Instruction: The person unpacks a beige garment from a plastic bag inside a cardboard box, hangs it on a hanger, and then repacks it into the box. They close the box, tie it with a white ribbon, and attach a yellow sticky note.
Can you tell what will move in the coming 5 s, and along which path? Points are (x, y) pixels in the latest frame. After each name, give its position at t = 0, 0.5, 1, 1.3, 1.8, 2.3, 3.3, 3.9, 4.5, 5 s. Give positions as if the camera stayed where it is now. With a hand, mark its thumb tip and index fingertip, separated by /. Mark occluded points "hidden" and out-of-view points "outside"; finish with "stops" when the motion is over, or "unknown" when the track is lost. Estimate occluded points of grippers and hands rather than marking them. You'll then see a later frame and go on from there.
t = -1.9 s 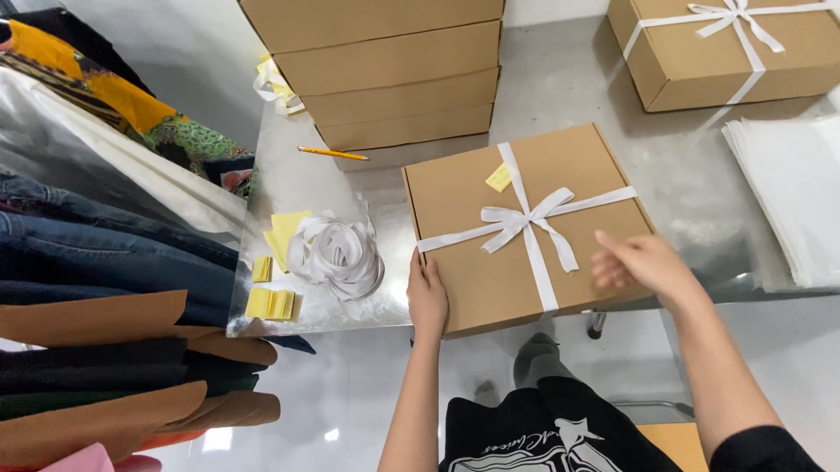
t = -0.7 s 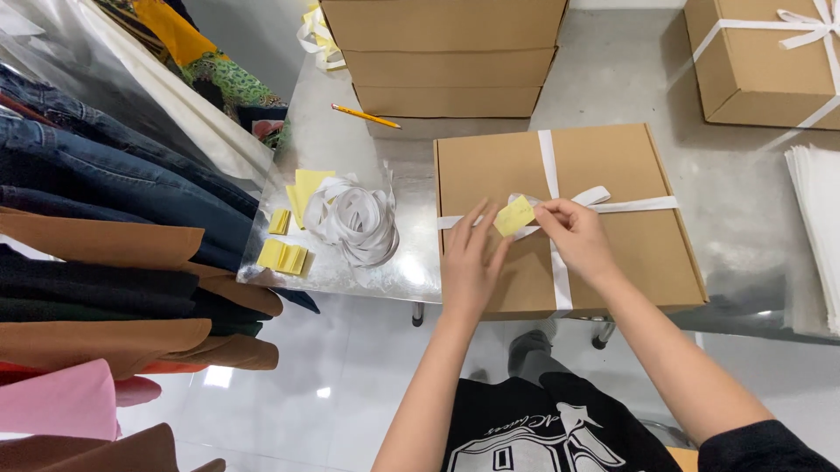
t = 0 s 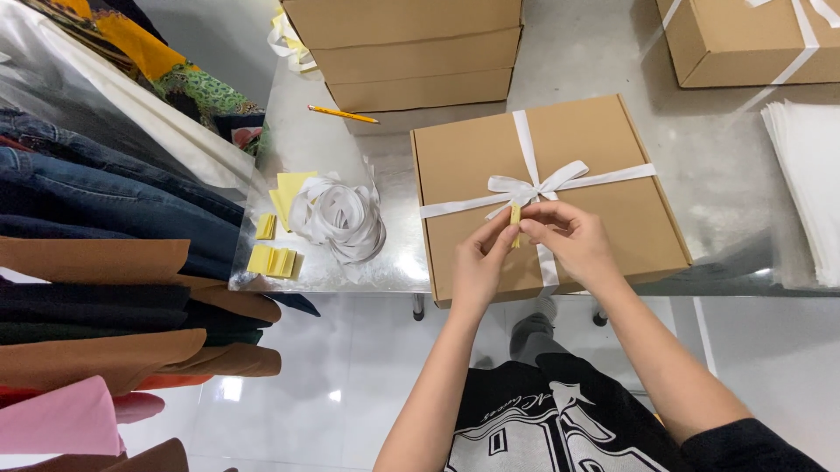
yellow sticky note: (516, 220) (505, 216) (515, 213) (519, 222) (528, 242) (516, 252) (422, 208) (364, 198) (369, 195) (373, 198)
left hand: (517, 225)/(510, 204) (485, 225)/(482, 200) (491, 228)/(493, 210) (522, 230)/(514, 209) (529, 247)/(519, 230) (510, 244)/(508, 242) (413, 202)/(423, 202) (368, 210)/(360, 191) (361, 209)/(361, 190) (365, 206)/(369, 194)
right hand: (522, 224)/(525, 209) (523, 225)/(520, 215) (533, 220)/(531, 216) (521, 237)/(521, 222) (536, 220)/(538, 202) (521, 233)/(521, 225) (435, 191)/(432, 191) (384, 185)/(386, 187) (388, 180)/(391, 185) (390, 190)/(393, 188)

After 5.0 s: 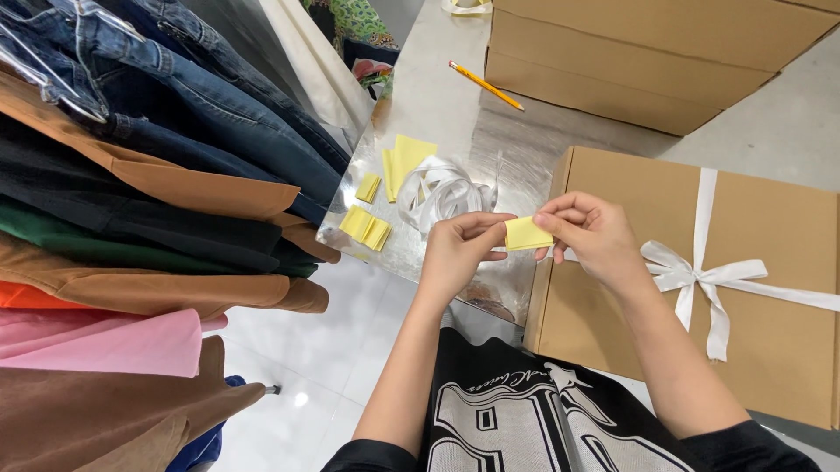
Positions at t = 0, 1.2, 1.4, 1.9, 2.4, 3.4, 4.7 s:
yellow sticky note: (528, 233) (511, 249) (487, 248) (414, 231) (379, 191) (380, 181) (380, 181)
left hand: (506, 229)/(513, 215) (499, 240)/(499, 234) (478, 239)/(474, 235) (404, 237)/(398, 239) (376, 196)/(370, 201) (544, 209)/(553, 205) (556, 336)/(542, 337)
right hand: (538, 218)/(539, 214) (518, 226)/(514, 227) (485, 226)/(486, 228) (409, 206)/(409, 210) (451, 177)/(444, 168) (711, 283)/(714, 278) (790, 372)/(786, 375)

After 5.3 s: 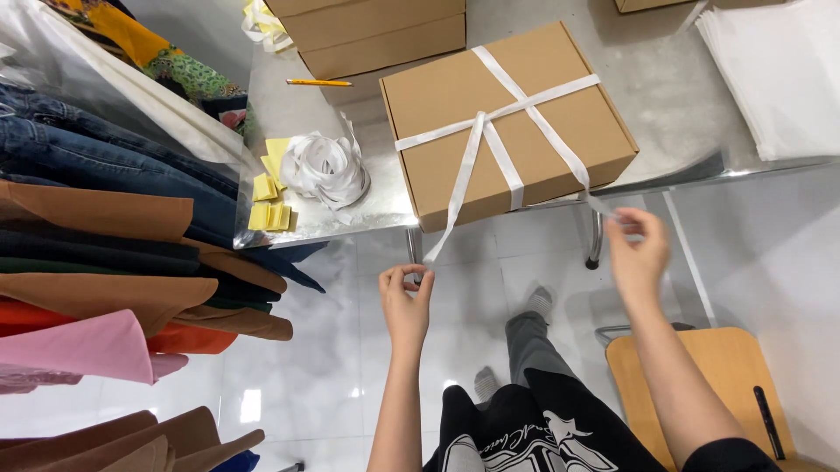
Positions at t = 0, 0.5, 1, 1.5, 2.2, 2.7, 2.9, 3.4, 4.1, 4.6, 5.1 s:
white ribbon: (486, 121) (484, 120) (469, 131) (519, 100) (519, 93) (519, 93) (521, 98) (515, 110) (510, 60) (510, 128) (510, 128)
left hand: (430, 275)/(422, 274) (430, 251)/(430, 250) (468, 255)/(470, 255) (503, 295)/(508, 295) (483, 188)/(484, 177) (485, 78)/(470, 74) (503, 67)/(477, 70) (495, 78)/(492, 83) (462, 21)/(473, 17) (391, 67)/(384, 79) (418, 177)/(404, 172)
right hand: (610, 223)/(619, 214) (504, 169)/(512, 168) (502, 235)/(510, 216) (604, 302)/(622, 279) (582, 147)/(578, 137) (543, 58)/(531, 61) (535, 51)/(524, 57) (512, 76)/(510, 76) (533, 37)/(526, 47) (591, 1)/outside (596, 139)/(613, 129)

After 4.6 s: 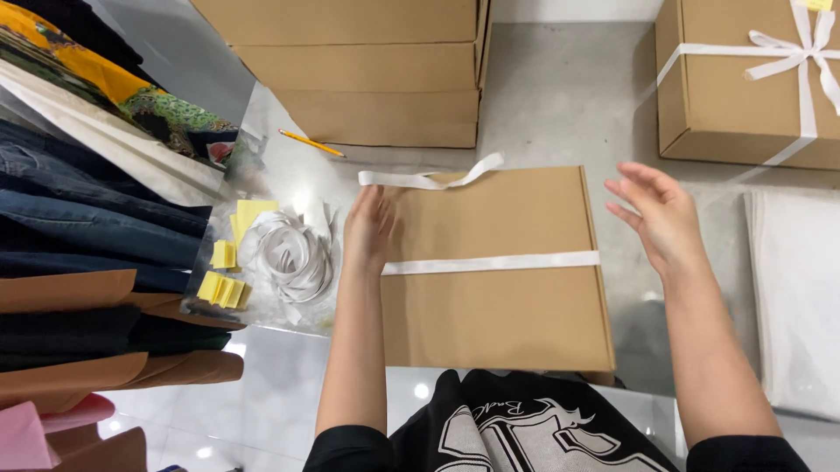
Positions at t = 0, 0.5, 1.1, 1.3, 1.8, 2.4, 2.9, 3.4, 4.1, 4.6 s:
brown cardboard box: (488, 267) (483, 271) (499, 318) (513, 353) (552, 409) (595, 400) (617, 341) (568, 282) (482, 393) (482, 393)
white ribbon: (486, 262) (486, 262) (486, 262) (486, 262) (545, 374) (413, 355) (320, 334) (329, 383) (357, 404) (354, 412)
left hand: (375, 189)/(374, 182) (375, 321)/(369, 293) (426, 421)/(391, 369) (418, 393)/(393, 351) (552, 409)/(543, 379) (359, 292)/(362, 295) (267, 347)/(278, 342) (278, 414)/(284, 397) (304, 429)/(325, 429) (297, 449)/(318, 442)
right hand: (622, 183)/(621, 170) (586, 332)/(612, 317) (528, 379)/(532, 372) (550, 400)/(550, 388) (667, 469)/(650, 453) (738, 464)/(711, 456) (684, 427)/(673, 415) (566, 333)/(578, 344) (329, 428)/(318, 418) (337, 444)/(313, 428)

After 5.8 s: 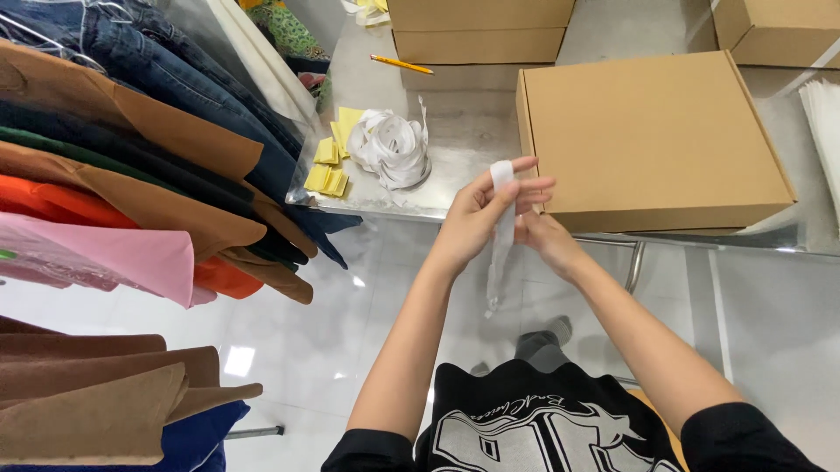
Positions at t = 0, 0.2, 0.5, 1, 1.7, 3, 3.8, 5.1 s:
white ribbon: (503, 216) (481, 209) (492, 214) (524, 209) (473, 228) (513, 226) (486, 219) (453, 222)
left hand: (520, 182)/(536, 156) (469, 159)/(473, 134) (454, 180)/(469, 172) (542, 243)/(560, 235) (464, 177)/(461, 165) (548, 227)/(555, 221) (503, 193)/(522, 180) (477, 211)/(482, 213)
right hand: (517, 200)/(501, 233) (500, 235)/(485, 255) (504, 238)/(491, 237) (515, 153)/(499, 156) (478, 261)/(473, 266) (500, 221)/(497, 236) (467, 303)/(466, 277) (473, 218)/(453, 227)

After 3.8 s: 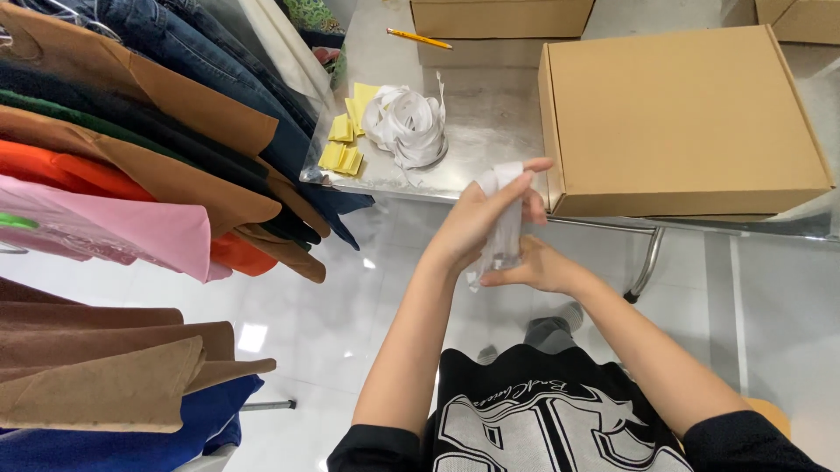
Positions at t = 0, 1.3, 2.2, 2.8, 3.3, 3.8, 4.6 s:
white ribbon: (505, 203) (471, 206) (389, 139) (412, 122) (408, 107) (406, 116) (406, 116)
left hand: (526, 175)/(546, 162) (498, 194)/(502, 196) (384, 170)/(368, 149) (396, 81)/(384, 97) (383, 94)/(389, 94) (501, 165)/(508, 162) (583, 179)/(538, 202)
right hand: (482, 289)/(482, 262) (492, 201)/(469, 211) (464, 100)/(453, 99) (462, 74)/(451, 78) (483, 89)/(472, 91) (659, 152)/(656, 139) (802, 236)/(798, 222)

